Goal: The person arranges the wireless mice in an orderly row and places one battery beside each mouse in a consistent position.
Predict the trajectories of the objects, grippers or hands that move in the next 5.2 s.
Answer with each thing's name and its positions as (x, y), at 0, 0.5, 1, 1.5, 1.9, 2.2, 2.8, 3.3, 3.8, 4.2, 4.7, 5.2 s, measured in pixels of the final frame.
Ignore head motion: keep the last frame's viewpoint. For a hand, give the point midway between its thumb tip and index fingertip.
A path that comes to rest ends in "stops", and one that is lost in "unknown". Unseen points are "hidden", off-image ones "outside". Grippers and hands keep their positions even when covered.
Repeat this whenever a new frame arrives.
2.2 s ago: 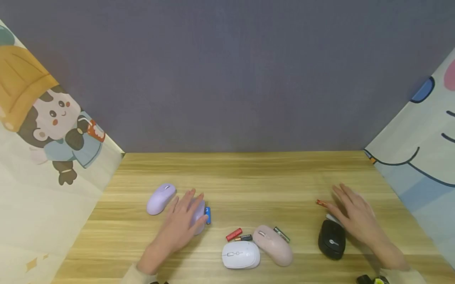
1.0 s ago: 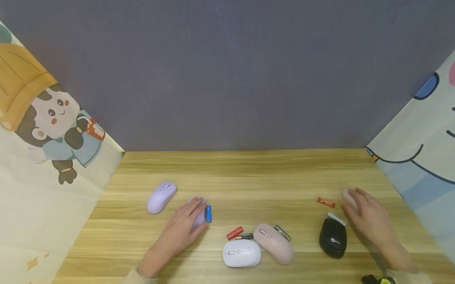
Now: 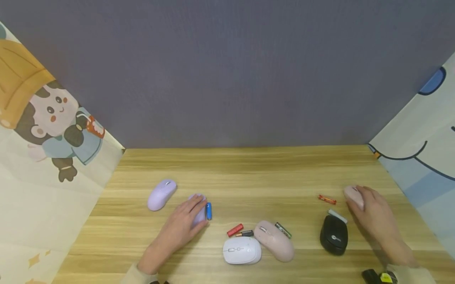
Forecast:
pink wireless mouse: (356, 200) (356, 199) (354, 198) (352, 194) (347, 188) (341, 183) (331, 177) (322, 171) (315, 161) (309, 157) (305, 159) (303, 154)
right hand: (358, 194) (359, 194) (357, 194) (355, 190) (350, 183) (343, 180) (332, 174) (323, 169) (315, 159) (309, 154) (306, 155) (305, 151)

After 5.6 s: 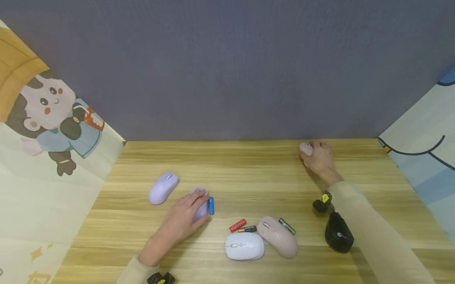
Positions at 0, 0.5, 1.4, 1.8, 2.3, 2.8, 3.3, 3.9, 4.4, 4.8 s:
right hand: (310, 148) (309, 149) (308, 148) (311, 149) (313, 154) (317, 163) (323, 170) (324, 185) (324, 206) (328, 216)

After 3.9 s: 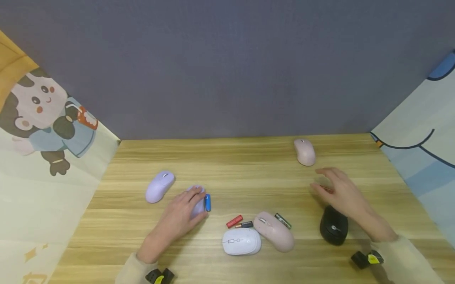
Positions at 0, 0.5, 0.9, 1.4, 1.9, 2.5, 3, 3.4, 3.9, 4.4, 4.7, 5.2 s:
black wireless mouse: (334, 225) (334, 225) (334, 225) (334, 225) (334, 225) (334, 225) (333, 225) (331, 225) (331, 224) (330, 223) (327, 223) (323, 220)
right hand: (319, 180) (319, 201) (323, 211) (326, 219) (331, 221) (333, 219) (328, 222) (327, 223) (323, 221) (321, 223) (320, 224) (318, 219)

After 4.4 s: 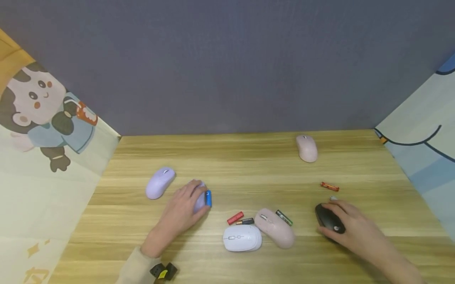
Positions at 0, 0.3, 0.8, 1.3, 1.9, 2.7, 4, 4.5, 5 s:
black wireless mouse: (332, 221) (329, 220) (325, 217) (317, 205) (303, 187) (285, 168) (267, 148) (261, 146) (258, 147)
right hand: (322, 220) (322, 221) (320, 217) (313, 204) (299, 186) (282, 167) (264, 146) (260, 143) (258, 143)

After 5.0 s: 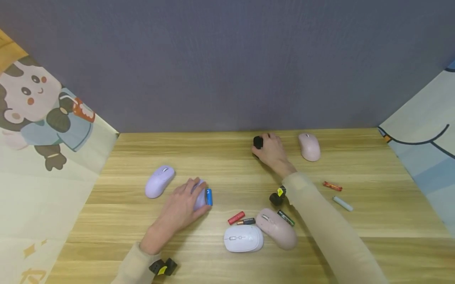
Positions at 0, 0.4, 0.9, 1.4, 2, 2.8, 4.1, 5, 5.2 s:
right hand: (259, 142) (259, 142) (258, 143) (259, 144) (264, 147) (266, 156) (270, 200) (271, 225) (270, 228)

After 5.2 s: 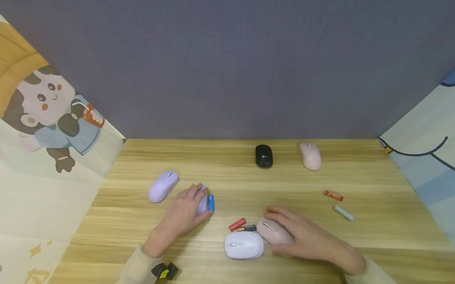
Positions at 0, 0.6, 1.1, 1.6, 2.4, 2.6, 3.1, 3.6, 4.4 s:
purple wireless mouse: (200, 202) (199, 201) (199, 201) (198, 200) (197, 196) (198, 192) (203, 180) (211, 169) (218, 155)
left hand: (211, 202) (210, 202) (209, 203) (206, 200) (202, 194) (203, 191) (208, 180) (216, 167) (224, 154)

